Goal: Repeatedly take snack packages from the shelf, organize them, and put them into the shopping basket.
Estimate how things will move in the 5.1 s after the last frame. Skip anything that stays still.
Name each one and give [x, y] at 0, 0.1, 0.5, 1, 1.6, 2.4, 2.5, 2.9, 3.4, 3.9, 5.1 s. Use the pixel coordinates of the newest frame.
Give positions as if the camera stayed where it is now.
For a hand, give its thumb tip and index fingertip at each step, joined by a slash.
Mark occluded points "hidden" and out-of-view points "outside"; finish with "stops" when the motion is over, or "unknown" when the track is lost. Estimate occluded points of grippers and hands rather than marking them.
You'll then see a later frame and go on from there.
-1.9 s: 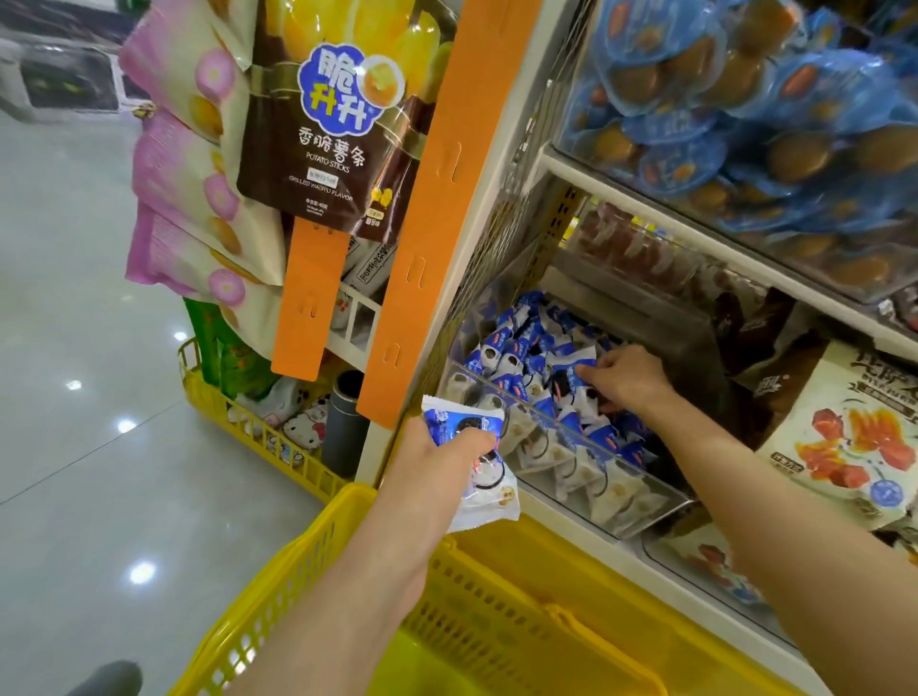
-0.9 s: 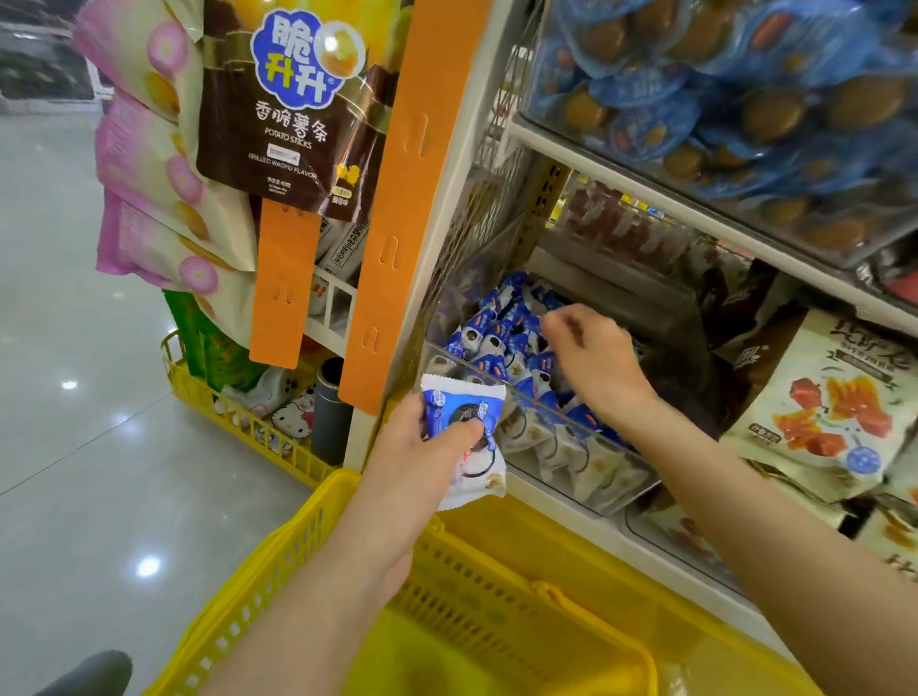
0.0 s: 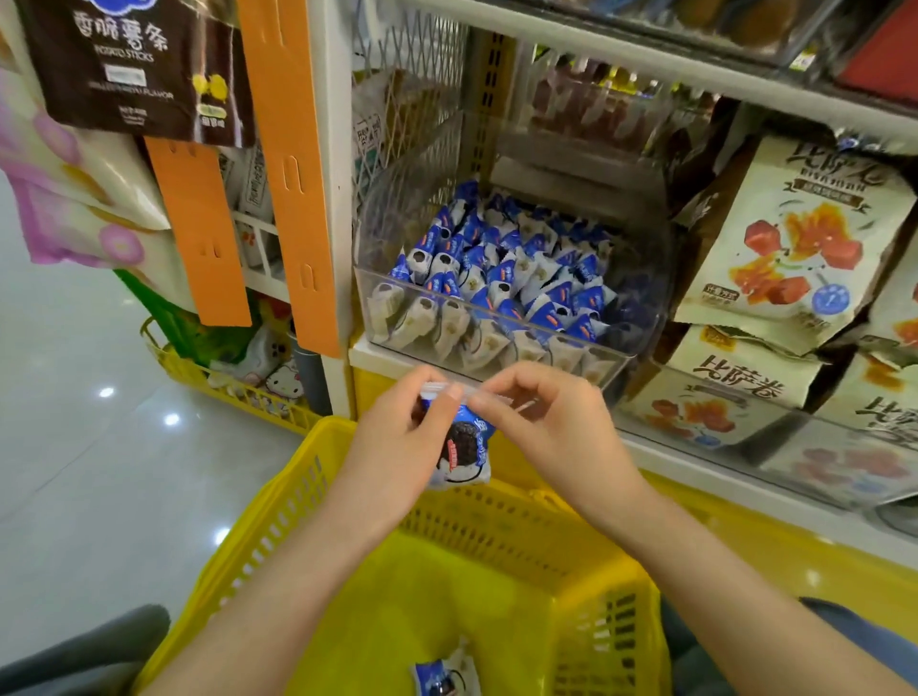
blue and white cookie packet: [458, 436] [460, 442] [477, 392] [475, 402] [475, 447] [445, 385] [452, 387] [466, 395] [466, 414] [470, 424] [454, 414]
left hand: [459, 379]/[459, 409] [460, 383]/[463, 413] [484, 404]/[455, 366] [449, 380]/[458, 377] [460, 390]/[473, 413] [439, 392]/[452, 370] [445, 395]/[445, 359] [457, 397]/[454, 354] [467, 426]/[479, 378] [484, 410]/[486, 380] [433, 389]/[464, 362]
right hand: [469, 394]/[470, 403] [466, 403]/[471, 406] [517, 362]/[511, 371] [483, 381]/[469, 385] [464, 396]/[464, 405] [455, 414]/[450, 396] [485, 374]/[484, 348] [495, 370]/[482, 389] [471, 394]/[473, 400] [474, 388]/[482, 400] [450, 410]/[459, 368]

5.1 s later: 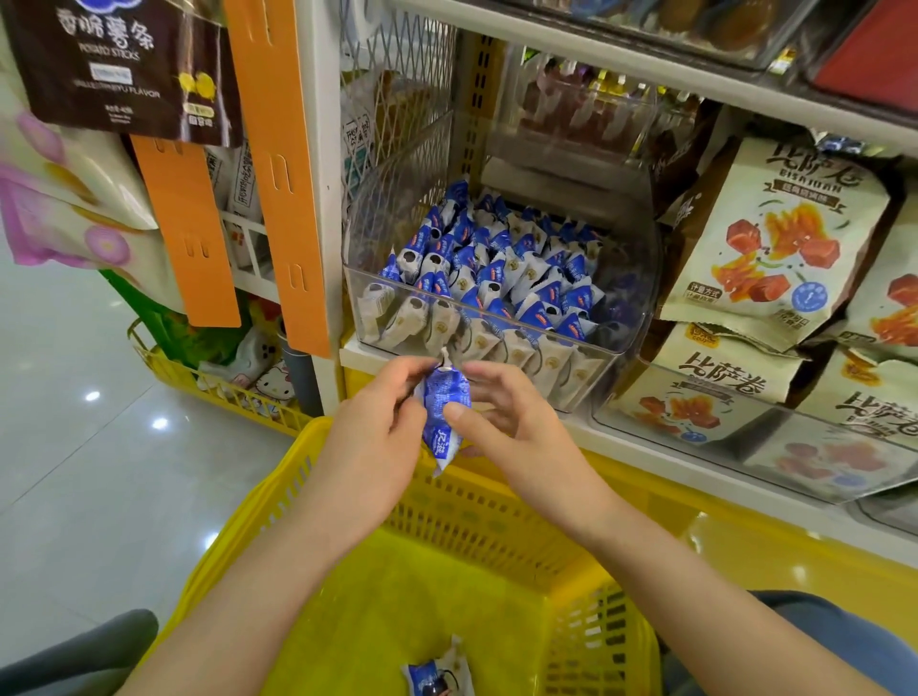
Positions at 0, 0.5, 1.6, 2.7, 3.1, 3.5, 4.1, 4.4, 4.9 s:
blue and white cookie packet: [443, 412] [467, 403] [391, 297] [434, 345] [526, 205] [539, 290] hidden hidden hidden
blue and white cookie packet: hidden hidden hidden [465, 429] [435, 351] [405, 333] [417, 333] [421, 354] [453, 435]
left hand: [423, 387]/[454, 361] [450, 379]/[467, 365] [391, 304]/[394, 292] [422, 331]/[450, 343] [431, 335]/[440, 330] [398, 316]/[406, 312] [409, 308]/[410, 304] [413, 328]/[412, 314] [450, 371]/[458, 400]
right hand: [439, 408]/[448, 366] [458, 396]/[454, 376] [531, 286]/[555, 291] [431, 317]/[428, 342] [525, 196]/[540, 210] [523, 296]/[556, 294] [495, 251]/[527, 281] [459, 266]/[452, 301] [459, 385]/[455, 395]

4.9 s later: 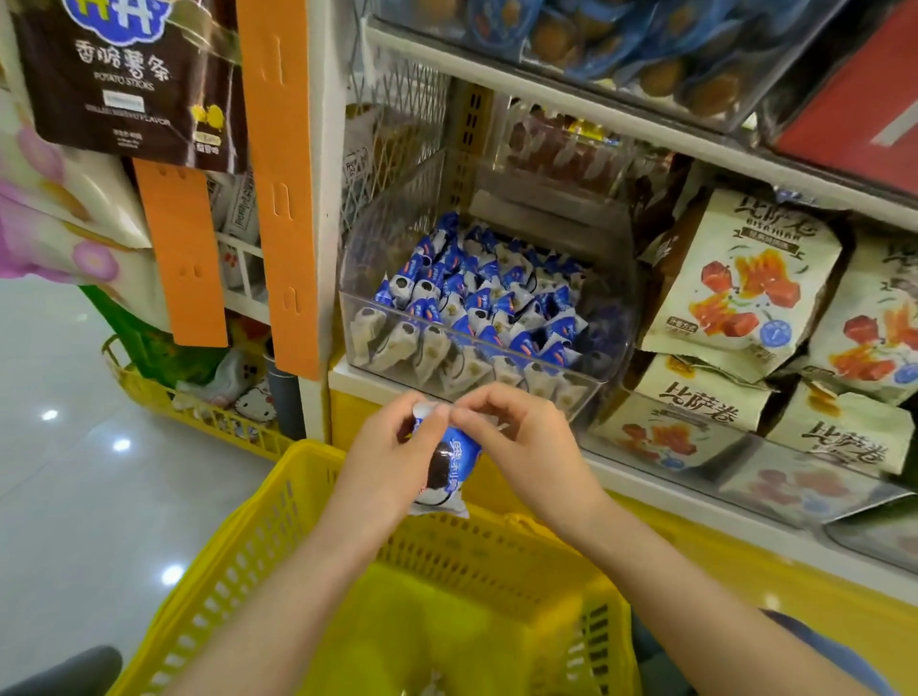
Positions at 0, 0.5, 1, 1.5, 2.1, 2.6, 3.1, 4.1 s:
blue and white cookie packet: [445, 459] [476, 423] [459, 465] [459, 476] [473, 432] [447, 410] [457, 428] [459, 437]
left hand: [443, 396]/[450, 424] [476, 420]/[462, 404] [433, 404]/[455, 405] [451, 416]/[463, 437] [419, 400]/[446, 450] [433, 407]/[444, 391] [472, 434]/[456, 387] [434, 442]/[456, 403]
right hand: [451, 410]/[447, 419] [504, 384]/[495, 390] [459, 448]/[460, 420] [464, 415]/[464, 428] [483, 407]/[478, 402] [480, 403]/[482, 365] [474, 415]/[468, 420] [449, 438]/[453, 404]

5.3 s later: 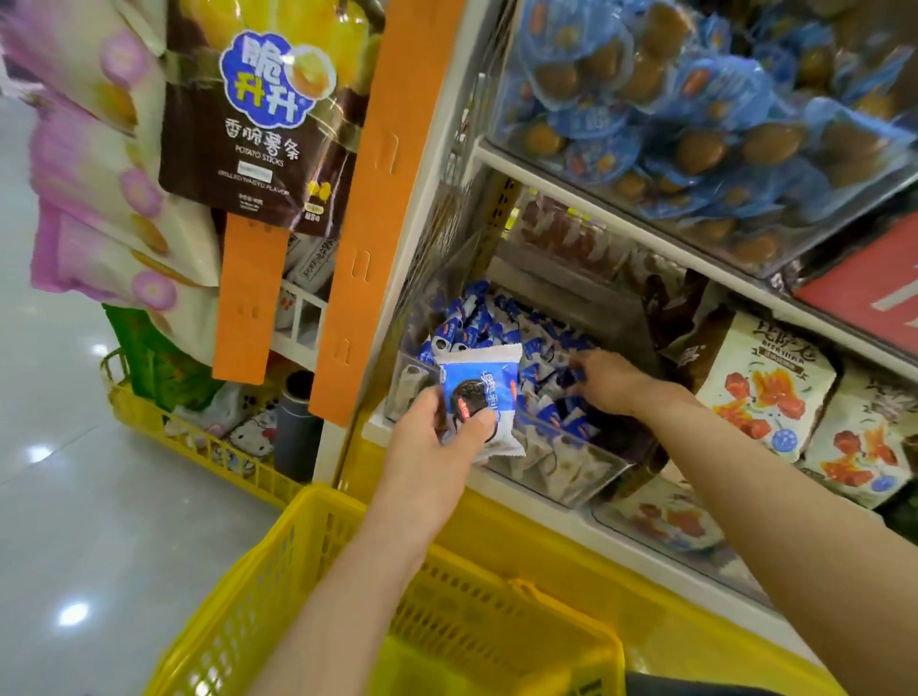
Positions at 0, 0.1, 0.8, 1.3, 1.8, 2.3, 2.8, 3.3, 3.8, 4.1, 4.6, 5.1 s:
blue and white cookie packet: [480, 400] [477, 391] [441, 388] [485, 372] [516, 342] [577, 378] [584, 411] hidden hidden hidden hidden hidden
blue and white cookie packet: hidden hidden [574, 359] [495, 446] [468, 406] [421, 386] [434, 395] [442, 400] [470, 447] [480, 499] [499, 531] [503, 489]
left hand: [493, 406]/[491, 388] [488, 397]/[487, 376] [480, 395]/[442, 371] [534, 457]/[498, 386] [494, 397]/[490, 374] [445, 367]/[435, 356] [456, 374]/[446, 362] [461, 379]/[449, 365] [487, 436]/[469, 408] [500, 501]/[495, 469] [496, 478]/[511, 497] [501, 473]/[490, 457]
right hand: [565, 386]/[569, 364] [561, 396]/[569, 373] [570, 341]/[578, 314] [528, 362]/[532, 337] [533, 337]/[526, 357] [582, 360]/[593, 371] [571, 395]/[589, 394] [531, 369]/[557, 390] [507, 397]/[499, 411] [504, 468]/[496, 472] [509, 494]/[506, 490] [527, 506]/[516, 482]

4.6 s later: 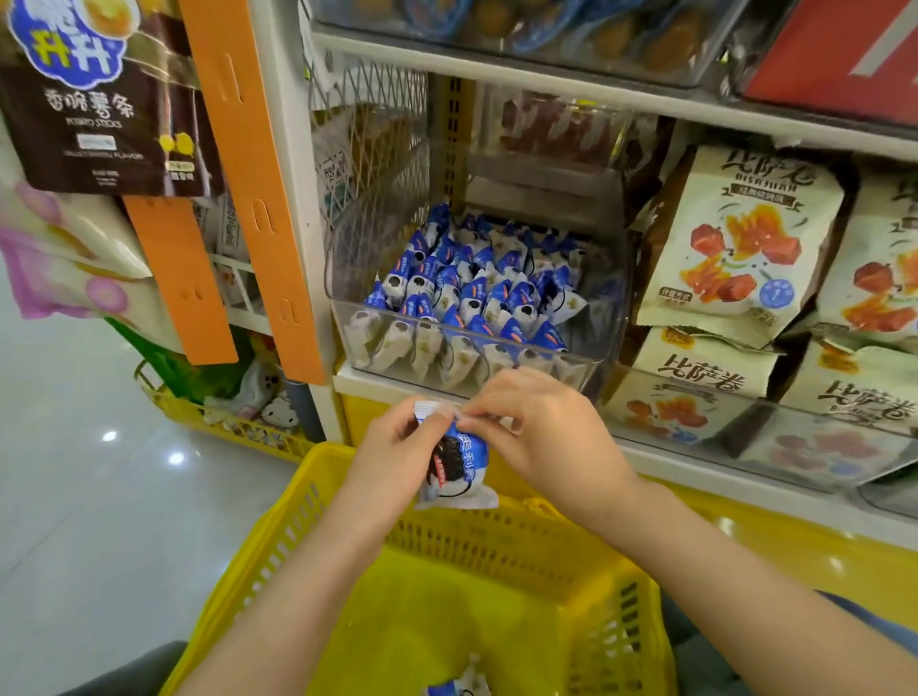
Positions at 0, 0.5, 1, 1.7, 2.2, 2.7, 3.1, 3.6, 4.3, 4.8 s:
blue and white cookie packet: [455, 458] [456, 415] [457, 453] [472, 410] [438, 408] [454, 431] [465, 452] [453, 447] [461, 427] [468, 407]
left hand: [448, 405]/[463, 422] [444, 399]/[436, 386] [441, 412]/[456, 420] [428, 403]/[436, 427] [433, 410]/[441, 393] [474, 437]/[452, 396] [461, 433]/[472, 403] [430, 414]/[450, 396] [438, 404]/[460, 395] [463, 404]/[481, 388]
right hand: [459, 419]/[459, 415] [484, 428]/[478, 406] [454, 421]/[459, 385] [483, 379]/[480, 383] [473, 392]/[465, 368] [469, 407]/[476, 418] [469, 413]/[478, 425] [436, 444]/[438, 409] [451, 411]/[465, 366] [494, 367]/[481, 381]

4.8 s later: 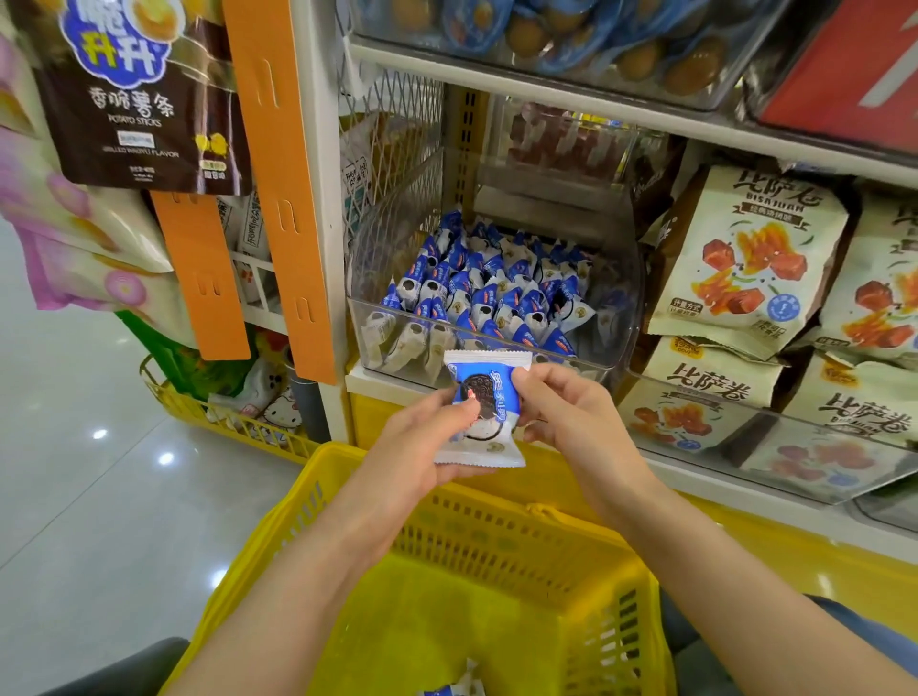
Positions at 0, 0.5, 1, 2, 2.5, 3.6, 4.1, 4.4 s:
blue and white cookie packet: [483, 408] [476, 393] [562, 233] hidden hidden hidden hidden hidden
blue and white cookie packet: hidden hidden hidden hidden [439, 235] [438, 238] [434, 213] [439, 369]
left hand: [480, 405]/[497, 390] [467, 390]/[472, 369] [471, 299]/[470, 277] [428, 309]/[428, 314] [411, 303]/[420, 323] [415, 308]/[420, 326] [395, 289]/[409, 269] [435, 345]/[449, 341]
right hand: [510, 370]/[496, 384] [478, 402]/[482, 373] [558, 223]/[579, 204] [518, 260]/[528, 266] [430, 228]/[436, 241] [428, 227]/[440, 242] [451, 180]/[450, 198] [460, 331]/[465, 357]

